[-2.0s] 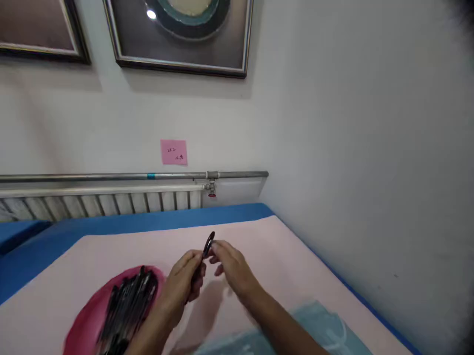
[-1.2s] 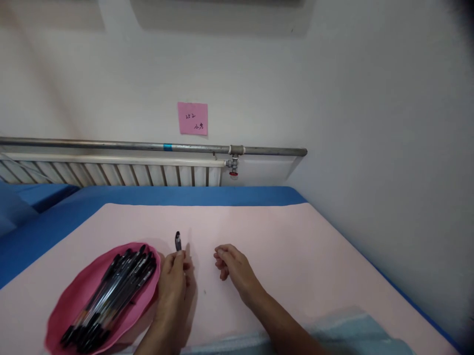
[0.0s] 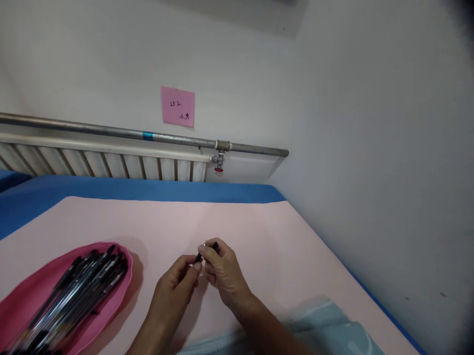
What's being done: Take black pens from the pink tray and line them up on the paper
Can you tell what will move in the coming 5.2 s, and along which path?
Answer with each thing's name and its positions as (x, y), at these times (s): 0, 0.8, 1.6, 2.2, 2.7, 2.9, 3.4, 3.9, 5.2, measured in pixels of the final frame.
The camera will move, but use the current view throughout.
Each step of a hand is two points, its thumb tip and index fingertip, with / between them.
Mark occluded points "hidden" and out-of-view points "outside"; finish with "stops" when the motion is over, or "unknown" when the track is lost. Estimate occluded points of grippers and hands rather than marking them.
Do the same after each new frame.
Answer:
black and clear pen cap: (213, 249) (215, 251) (216, 251) (216, 249) (216, 248) (215, 248) (227, 244) (219, 250) (224, 244)
small metal pen tip cone: hidden (200, 247) hidden hidden hidden hidden (213, 239) hidden hidden
left hand: (202, 262)/(202, 262) (198, 257)/(201, 272) (200, 263)/(199, 279) (198, 261)/(197, 279) (199, 261)/(199, 275) (200, 261)/(200, 275) (203, 263)/(201, 278) (200, 259)/(200, 271) (202, 262)/(199, 276)
right hand: (201, 246)/(207, 250) (203, 244)/(199, 246) (200, 248)/(206, 252) (199, 248)/(206, 251) (200, 247)/(204, 249) (200, 246)/(201, 248) (218, 234)/(217, 234) (210, 237)/(204, 240) (208, 242)/(215, 242)

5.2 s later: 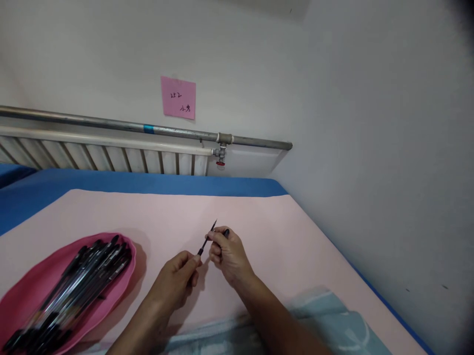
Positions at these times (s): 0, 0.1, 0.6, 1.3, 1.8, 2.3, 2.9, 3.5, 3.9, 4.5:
clear pen barrel with black ends: (190, 270) (191, 272) (164, 282) (164, 288) (159, 288) (159, 287) (158, 285) (157, 285) (156, 284) (149, 285)
black and clear pen cap: (225, 235) (229, 233) (196, 253) (184, 262) (175, 285) (175, 265) (167, 275) (164, 276) stops
thin black ink refill: (204, 245) (209, 241) (186, 271) (170, 285) (165, 284) (158, 283) stops
left hand: (203, 252)/(200, 265) (203, 257)/(200, 269) (175, 256)/(172, 265) (170, 274)/(169, 262) (161, 277)/(162, 262) (159, 270)/(165, 256) (161, 268)/(164, 267) (157, 266)/(160, 267) (153, 263)/(157, 261) (121, 255)/(124, 260)
right hand: (209, 233)/(216, 233) (216, 227)/(224, 228) (184, 259)/(187, 260) (176, 267)/(174, 266) (169, 290)/(165, 293) (177, 278)/(170, 256) (174, 281)/(168, 279) (168, 280)/(161, 277) stops

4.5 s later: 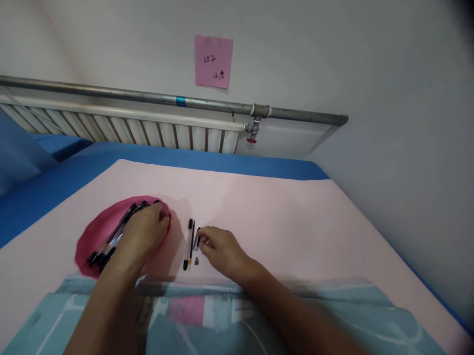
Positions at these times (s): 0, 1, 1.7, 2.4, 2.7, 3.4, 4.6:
small metal pen tip cone: (197, 261) (197, 261) (189, 259) (187, 259) (186, 259) (185, 259) hidden
clear pen barrel with black ends: hidden hidden hidden hidden hidden (133, 231) (213, 237)
left hand: (165, 215)/(167, 220) (164, 213)/(164, 219) (164, 212)/(164, 218) (164, 212)/(164, 218) (142, 212)/(147, 217) (145, 215)/(146, 221) (229, 222)/(221, 230)
right hand: (205, 243)/(195, 238) (203, 251)/(199, 253) (192, 260)/(190, 259) (186, 261)/(192, 262) (188, 257)/(194, 260) (195, 253)/(196, 257) (246, 201)/(245, 200)

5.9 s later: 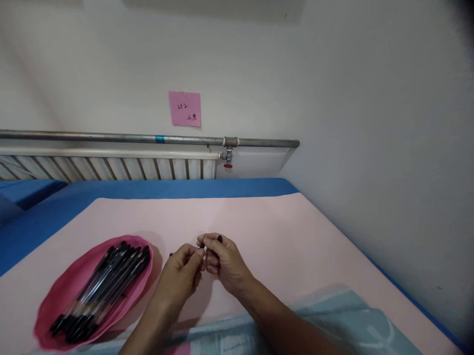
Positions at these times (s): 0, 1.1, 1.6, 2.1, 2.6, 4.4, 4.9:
clear pen barrel with black ends: (192, 266) (191, 267) (192, 267) (191, 273) (188, 279) (179, 283) (179, 283)
black and clear pen cap: (219, 240) (219, 242) (218, 240) (236, 229) (220, 238) (195, 264) (192, 266)
thin black ink refill: hidden hidden hidden (210, 242) (205, 243) (186, 285) (181, 285)
small metal pen tip cone: (203, 242) (202, 244) (202, 243) (220, 228) hidden hidden hidden
left hand: (205, 246)/(202, 263) (205, 249)/(201, 265) (205, 248)/(200, 263) (209, 251)/(199, 268) (205, 251)/(198, 268) (168, 268)/(172, 272) unknown
right hand: (204, 238)/(202, 241) (201, 240)/(208, 243) (203, 239)/(208, 242) (226, 222)/(226, 226) (208, 236)/(209, 240) (187, 267)/(189, 269) (185, 268)/(186, 270)

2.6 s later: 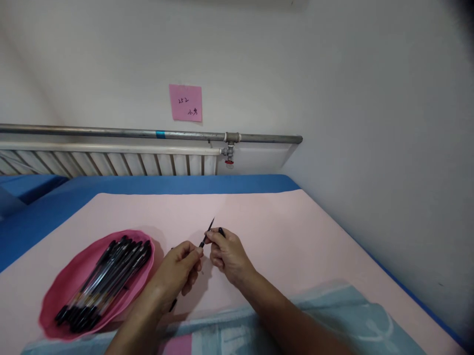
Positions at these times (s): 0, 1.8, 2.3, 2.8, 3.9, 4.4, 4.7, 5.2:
clear pen barrel with black ends: (189, 272) (178, 278) stops
black and clear pen cap: (221, 233) (196, 258) (193, 260) (196, 259) (195, 266) (193, 262) (186, 263) (185, 265)
thin black ink refill: (206, 238) (187, 278) (182, 278) stops
left hand: (206, 245)/(199, 261) (170, 261)/(173, 266) unknown
right hand: (209, 231)/(210, 235) (188, 261)/(190, 263) (187, 261)/(187, 263) (189, 261)/(189, 263) (191, 272)/(189, 271) (203, 269)/(192, 268) (200, 271)/(191, 272) (202, 266)/(190, 268)

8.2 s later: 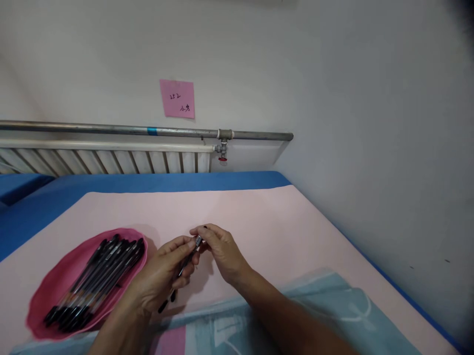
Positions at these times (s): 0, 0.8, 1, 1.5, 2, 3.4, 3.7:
clear pen barrel with black ends: (181, 273) (188, 260) stops
black and clear pen cap: (200, 238) (211, 229) (222, 220) hidden hidden (215, 245) hidden
right hand: (200, 226)/(193, 232) (215, 215)/(208, 225) (227, 208)/(220, 216) (205, 224)/(209, 230) (205, 227)/(206, 227) (204, 225)/(206, 226) (203, 227)/(207, 230)

